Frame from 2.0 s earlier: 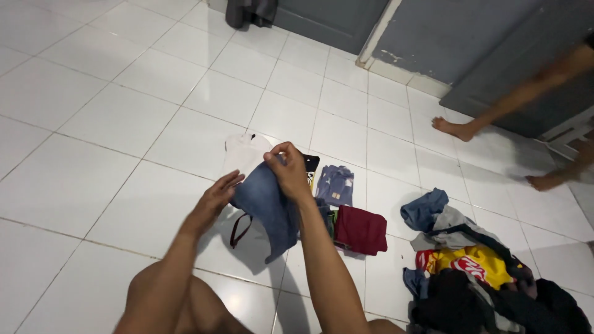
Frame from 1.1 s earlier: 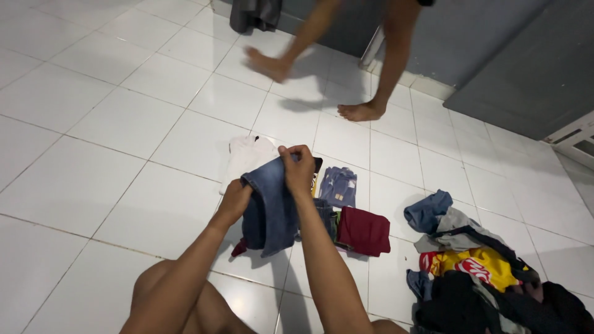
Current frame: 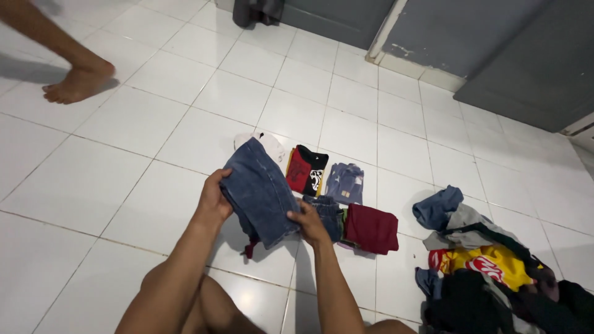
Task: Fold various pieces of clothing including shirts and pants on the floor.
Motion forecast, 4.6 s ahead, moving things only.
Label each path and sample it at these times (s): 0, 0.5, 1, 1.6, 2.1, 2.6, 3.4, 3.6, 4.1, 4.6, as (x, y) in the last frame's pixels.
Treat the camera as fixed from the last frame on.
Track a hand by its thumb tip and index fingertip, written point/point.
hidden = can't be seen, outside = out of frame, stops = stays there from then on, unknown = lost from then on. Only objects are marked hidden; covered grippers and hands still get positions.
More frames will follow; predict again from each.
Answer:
blue jeans with red drawstring: (260, 193) (250, 191) (217, 225) (232, 221) (232, 216) (247, 208) (256, 217) (252, 218) (265, 210) (320, 205)
left hand: (230, 169)/(241, 168) (214, 174)/(226, 169) (180, 231)/(181, 232) (199, 224)/(201, 227) (209, 217)/(208, 217) (239, 204)/(231, 207) (260, 215)/(260, 211) (263, 222)/(255, 209) (270, 228)/(256, 208) (316, 196)/(318, 193)
right hand: (287, 213)/(285, 202) (285, 215)/(267, 208) (262, 209)/(275, 199) (268, 212)/(273, 204) (220, 230)/(231, 208) (231, 231)/(233, 213) (264, 220)/(285, 212) (261, 221)/(273, 218) (271, 211)/(283, 208) (345, 188)/(350, 183)

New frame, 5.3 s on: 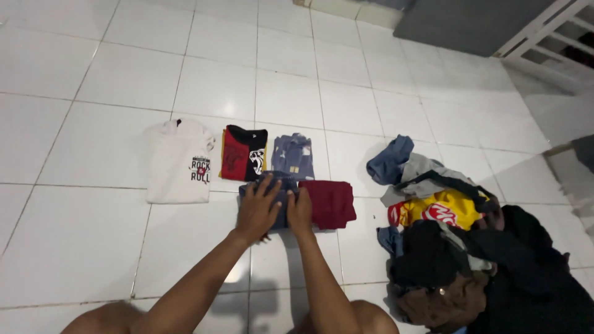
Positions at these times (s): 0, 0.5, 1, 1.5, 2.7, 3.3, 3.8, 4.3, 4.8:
blue jeans with red drawstring: (271, 201) (270, 204) (270, 199) (271, 204) (290, 198) (293, 192) stops
grey shirt with navy sleeves: (427, 178) (427, 178) (427, 178) (427, 178) (427, 178) (430, 178) (426, 165) (451, 184) (431, 209)
left hand: (277, 205)/(278, 182) (270, 204)/(271, 180) (272, 207)/(270, 179) (274, 212)/(270, 183) (293, 204)/(284, 177) (333, 204)/(325, 177) (395, 187)/(390, 162) (413, 194)/(406, 174) (465, 186)/(460, 185)
right hand: (288, 191)/(291, 192) (265, 198)/(275, 175) (267, 196)/(275, 174) (272, 200)/(275, 179) (324, 202)/(338, 183) (399, 195)/(415, 186) (412, 176)/(422, 170) (452, 196)/(458, 188) (490, 213)/(498, 203)

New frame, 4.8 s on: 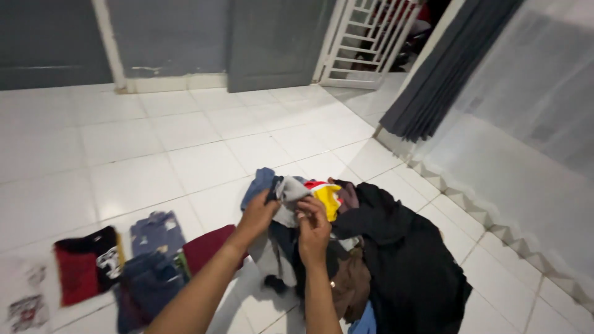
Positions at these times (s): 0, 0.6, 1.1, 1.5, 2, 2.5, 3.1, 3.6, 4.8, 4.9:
grey shirt with navy sleeves: (283, 227) (75, 326) outside outside outside outside outside outside outside outside
left hand: (279, 201)/(279, 201) (55, 279)/(73, 261) outside outside outside outside outside outside outside outside
right hand: (296, 214)/(297, 204) (109, 321)/(118, 290) (89, 305)/(81, 308) (12, 285)/(11, 273) outside outside outside outside outside outside

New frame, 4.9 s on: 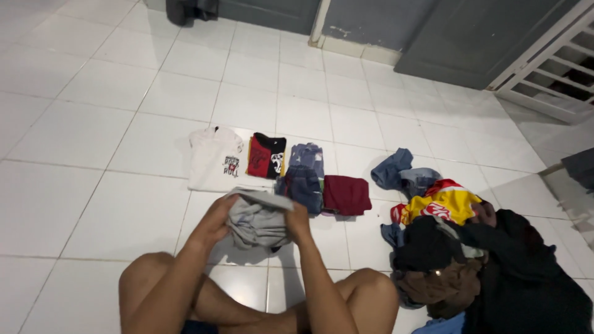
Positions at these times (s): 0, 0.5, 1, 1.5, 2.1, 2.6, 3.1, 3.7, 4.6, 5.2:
left hand: (237, 194)/(248, 194) (236, 207)/(241, 203) (244, 212)/(252, 211) (264, 214)/(266, 212) (250, 193)/(258, 190) (257, 201)/(259, 196) (260, 215)/(260, 201) (258, 208)/(259, 201) (248, 194)/(258, 195) (252, 207)/(256, 207)
right hand: (285, 207)/(281, 204) (271, 222)/(283, 211) (298, 194)/(289, 191) (269, 203)/(272, 191) (273, 202)/(270, 194) (265, 210)/(265, 197) (277, 208)/(271, 197) (277, 199)/(278, 199) (265, 212)/(264, 194) (265, 209)/(259, 201)

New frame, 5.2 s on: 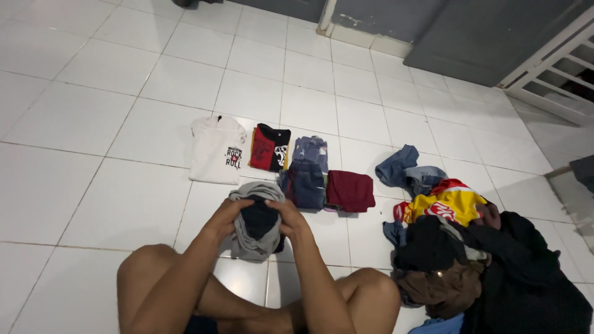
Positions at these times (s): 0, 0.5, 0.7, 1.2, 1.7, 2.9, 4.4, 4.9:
grey shirt with navy sleeves: (256, 221) (255, 216) (252, 212) (264, 211) (257, 212) (248, 211) (250, 211) (242, 213)
left hand: (253, 201)/(257, 201) (252, 199)/(259, 195) (247, 191)/(253, 190) (255, 189)/(244, 182) (178, 148)/(180, 155) (256, 203)/(257, 166) (251, 200)/(252, 192) (248, 197)/(252, 196)
right hand: (266, 203)/(261, 195) (269, 199)/(267, 188) (264, 198)/(263, 183) (281, 186)/(278, 177) (278, 196)/(283, 179) (255, 188)/(251, 170) (278, 187)/(272, 179) (267, 197)/(264, 192)

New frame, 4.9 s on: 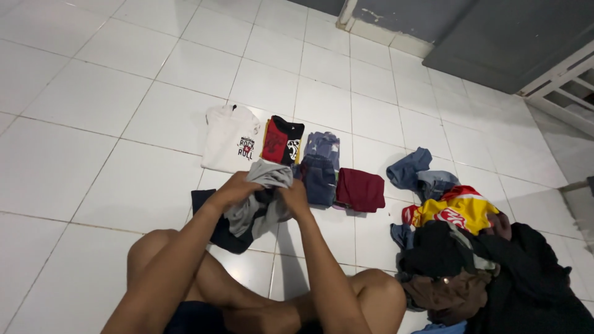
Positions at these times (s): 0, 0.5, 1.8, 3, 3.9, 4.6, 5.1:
grey shirt with navy sleeves: (253, 202) (263, 207) (255, 209) (262, 204) stops
left hand: (261, 186)/(264, 186) (263, 186)/(263, 175) (254, 186)/(263, 184) (275, 200)/(278, 188) (261, 178)/(265, 179) (263, 178)/(260, 177) (264, 176)/(258, 176)
right hand: (279, 189)/(276, 183) (271, 201)/(274, 190) (278, 192)/(276, 181) (283, 182)/(285, 177) (278, 188)/(268, 181) (288, 182)/(283, 176) (278, 185)/(280, 173)

